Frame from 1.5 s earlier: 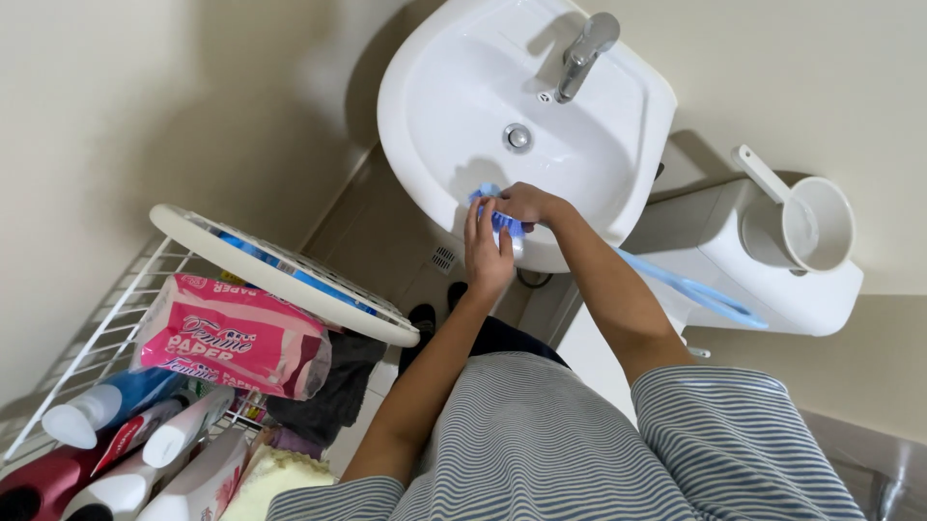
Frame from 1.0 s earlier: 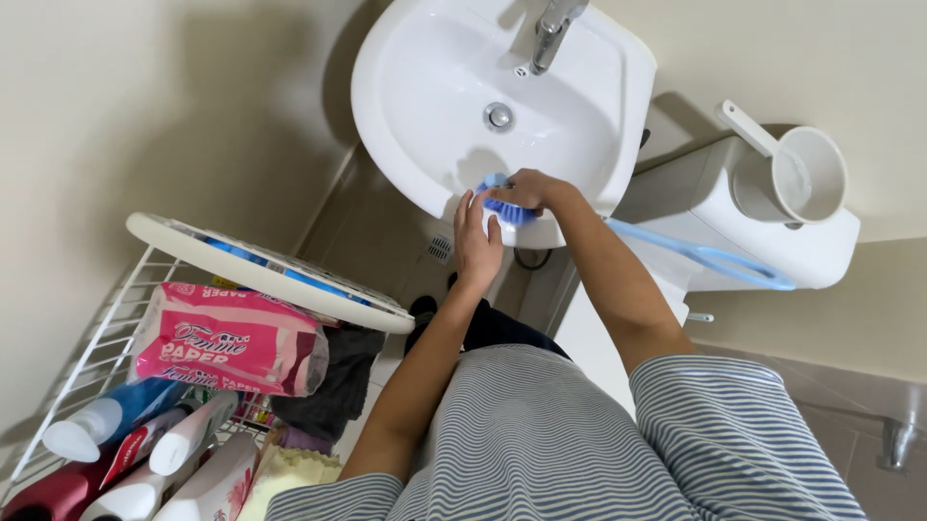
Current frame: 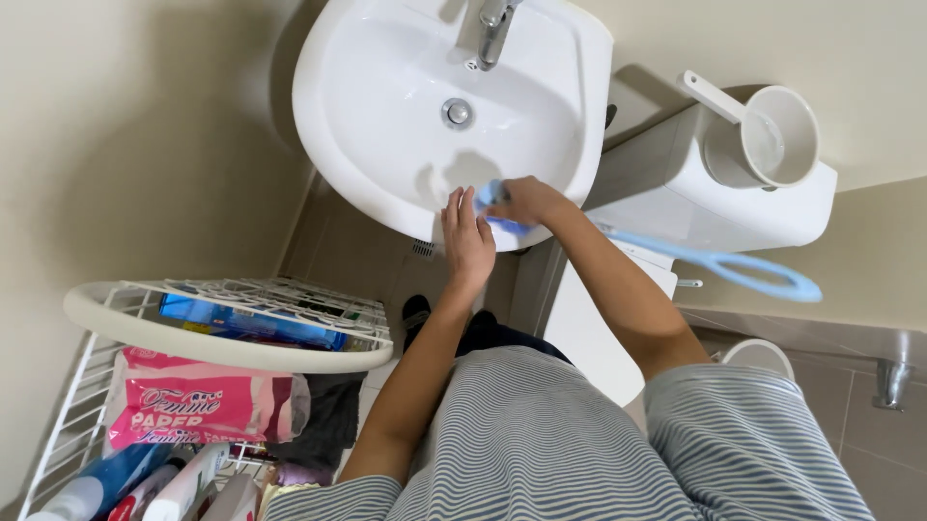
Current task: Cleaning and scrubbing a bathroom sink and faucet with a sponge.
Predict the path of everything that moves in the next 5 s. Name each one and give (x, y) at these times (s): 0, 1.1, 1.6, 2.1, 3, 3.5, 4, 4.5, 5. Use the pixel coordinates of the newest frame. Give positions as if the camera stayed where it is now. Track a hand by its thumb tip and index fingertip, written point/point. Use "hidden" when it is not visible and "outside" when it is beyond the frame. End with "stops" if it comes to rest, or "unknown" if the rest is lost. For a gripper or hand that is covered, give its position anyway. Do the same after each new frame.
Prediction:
blue long-handled scrub brush: (497, 204) (583, 208) (581, 209) (563, 234) (570, 232) (530, 188) (487, 172) (483, 135) (459, 111)
left hand: (481, 219)/(469, 189) (547, 271)/(546, 234) (558, 260)/(562, 220) (563, 252)/(564, 226) (571, 252)/(567, 229) (565, 192)/(552, 167) (507, 167)/(498, 167) (519, 164)/(506, 144) (643, 146)/(638, 125)
right hand: (487, 214)/(509, 203) (585, 212)/(608, 195) (589, 215)/(619, 193) (569, 250)/(597, 218) (581, 240)/(609, 230) (550, 177)/(545, 200) (501, 188)/(522, 170) (522, 202)/(531, 182) (638, 150)/(639, 144)

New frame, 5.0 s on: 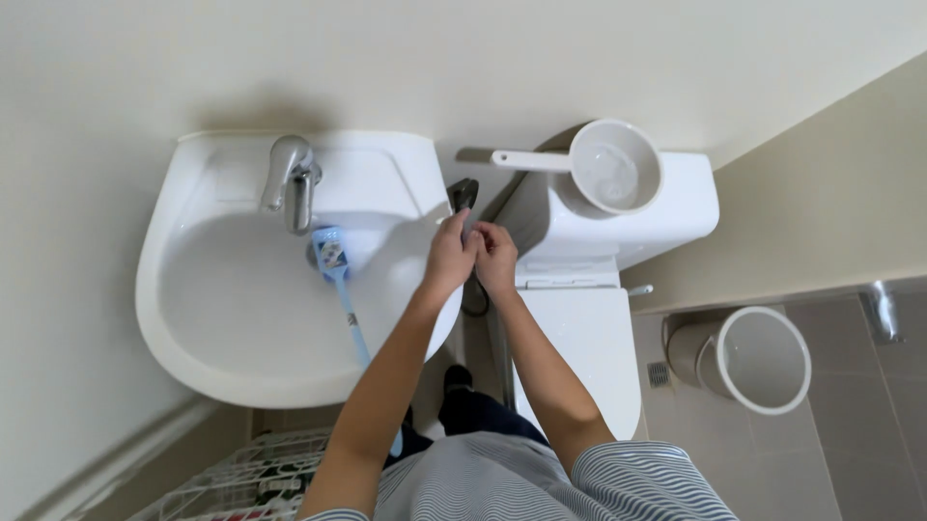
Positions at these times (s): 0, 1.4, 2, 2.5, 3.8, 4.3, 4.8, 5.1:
dark handheld bidet sprayer: (463, 195) (478, 163) (493, 196) (494, 237) (446, 478) outside outside outside
left hand: (474, 232)/(466, 210) (502, 191)/(485, 175) (501, 198)/(482, 186) (498, 244)/(487, 233) (459, 478)/(443, 455) outside outside outside
right hand: (478, 232)/(477, 225) (485, 166)/(481, 158) (492, 202)/(490, 196) (485, 258)/(485, 248) (463, 486)/(445, 469) outside outside outside

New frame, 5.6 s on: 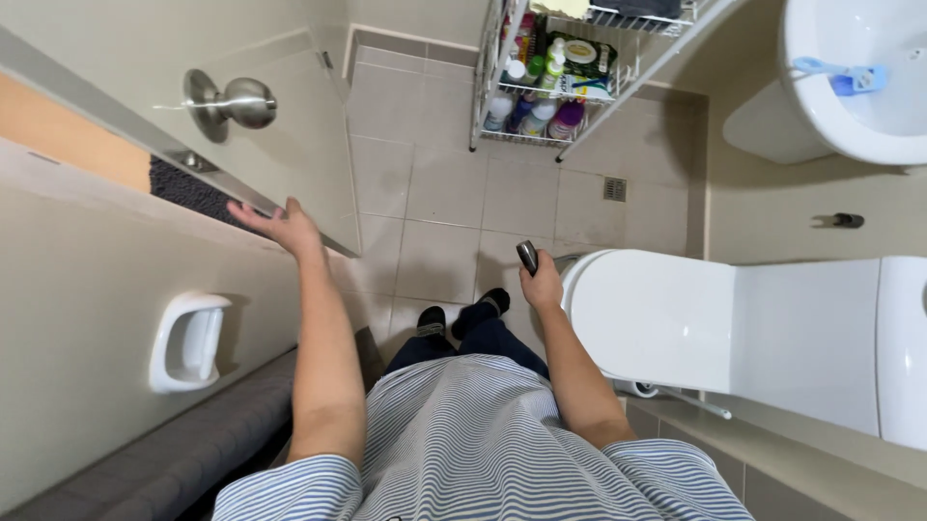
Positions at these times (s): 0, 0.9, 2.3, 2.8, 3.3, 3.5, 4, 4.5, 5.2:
dark handheld bidet sprayer: (529, 258) (544, 260) (588, 257) (699, 259) (841, 303) (898, 313) outside outside outside
bathroom door with metal knob: (217, 109) (387, 35) outside (586, 17) (586, 17) (586, 17) (586, 17) hidden hidden
left hand: (292, 200)/(227, 212) (485, 188)/(449, 139) (536, 144)/(525, 91) (642, 190)/(645, 154) (837, 251)/(856, 227) (912, 262)/outside outside outside outside
right hand: (524, 268)/(536, 255) (535, 266)/(548, 260) (578, 261)/(592, 255) (683, 258)/(700, 258) (831, 289)/(832, 298) (885, 298)/(891, 302) outside outside outside

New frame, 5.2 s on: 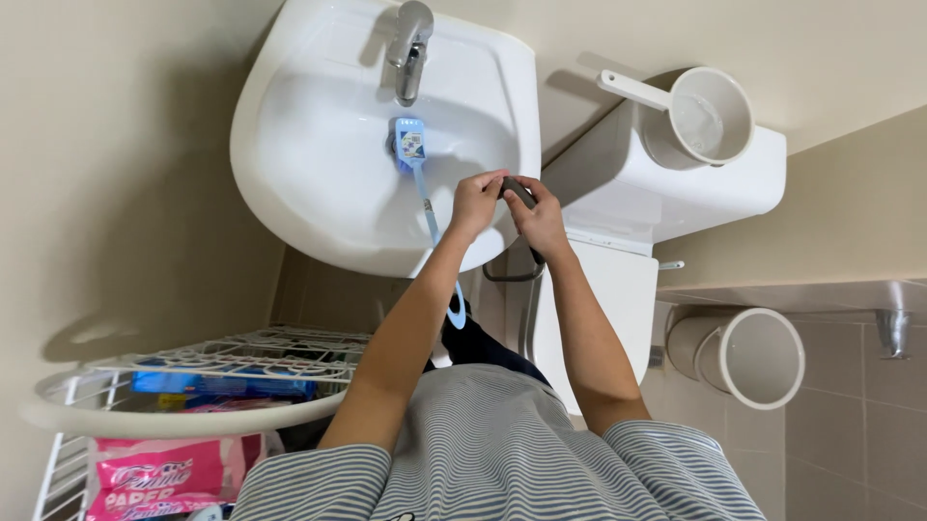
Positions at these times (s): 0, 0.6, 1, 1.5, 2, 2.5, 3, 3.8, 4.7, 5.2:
dark handheld bidet sprayer: (519, 191) (513, 149) (513, 126) (522, 114) (514, 84) (552, 114) (517, 134) (439, 22) (458, 30) (373, 66)
left hand: (500, 179)/(507, 173) (493, 137)/(500, 133) (492, 113)/(502, 108) (502, 104)/(510, 99) (447, 106)/(453, 102) (478, 123)/(483, 119) (470, 146)/(474, 141) (357, 82)/(361, 70) (400, 72)/(393, 48) (348, 113)/(340, 96)
right hand: (506, 193)/(509, 183) (501, 146)/(502, 140) (502, 122)/(505, 117) (511, 108)/(514, 104) (503, 80)/(507, 79) (541, 109)/(546, 110) (509, 136)/(518, 129) (424, 29)/(439, 16) (446, 32)/(463, 21) (362, 77)/(372, 55)

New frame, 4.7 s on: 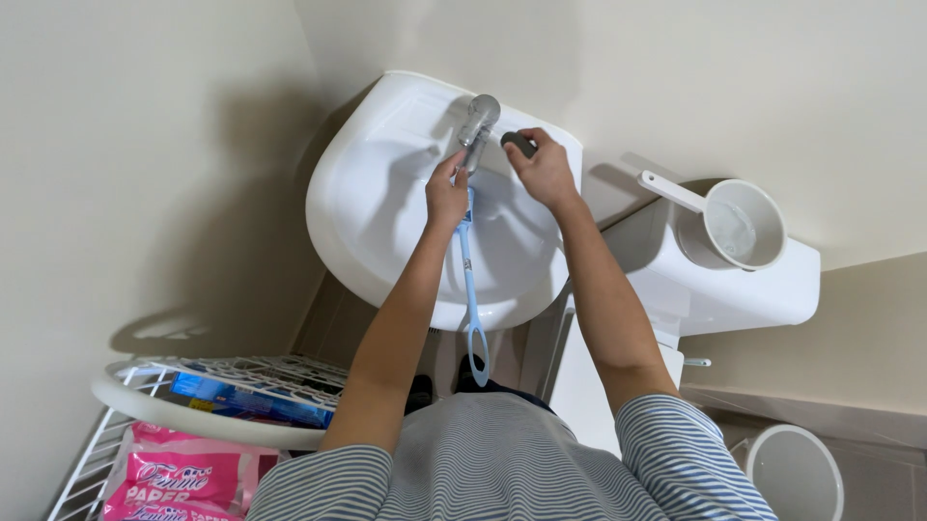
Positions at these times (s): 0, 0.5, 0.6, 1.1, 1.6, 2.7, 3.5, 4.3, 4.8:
blue long-handled scrub brush: (466, 217) (466, 217) (466, 217) (466, 217) (466, 217) (466, 217) (466, 217) (451, 217) (445, 220)
dark handheld bidet sprayer: (519, 143) (446, 164) (421, 166) (360, 203) (348, 262) (458, 267) (406, 228) (472, 272) (456, 291)
left hand: (464, 168)/(462, 150) (414, 195)/(410, 181) (393, 205)/(390, 192) (325, 262)/(319, 252) (331, 285)/(320, 271) (423, 260)/(428, 255) (351, 244)/(356, 237) (464, 281)/(458, 257) (410, 261)/(408, 251)
right hand: (509, 144)/(523, 137) (437, 171)/(446, 154) (411, 173)/(421, 156) (350, 213)/(359, 196) (341, 276)/(347, 257) (448, 277)/(458, 268) (393, 230)/(406, 225) (460, 276)/(470, 274) (445, 294)/(453, 295)

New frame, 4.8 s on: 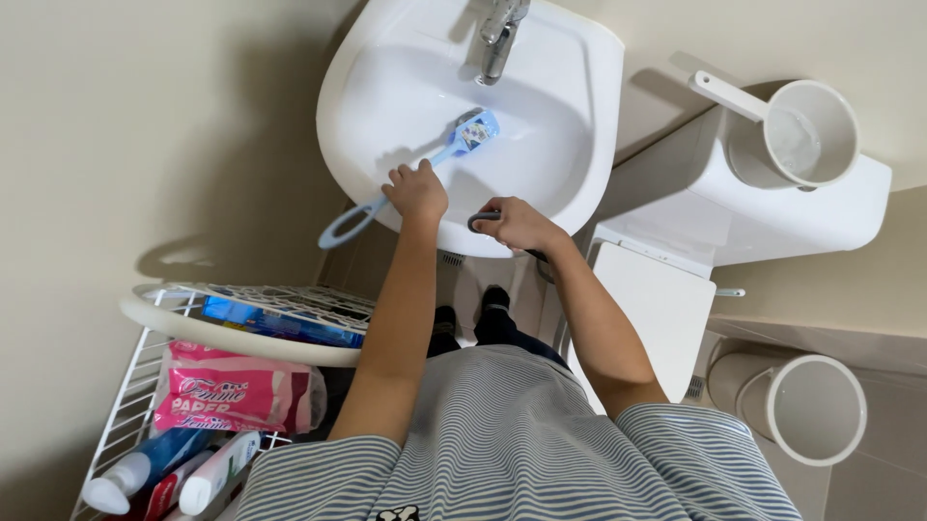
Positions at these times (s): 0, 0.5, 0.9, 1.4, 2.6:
dark handheld bidet sprayer: (485, 220) (508, 229) (579, 197) (542, 207) (624, 163)
left hand: (431, 185)/(428, 173) (470, 206)/(471, 210) (537, 220)/(533, 211) (506, 206)/(509, 205) (573, 198)/(579, 177)
right hand: (474, 223)/(481, 224) (496, 237)/(501, 236) (569, 203)/(577, 201) (534, 208)/(540, 205) (616, 158)/(626, 155)

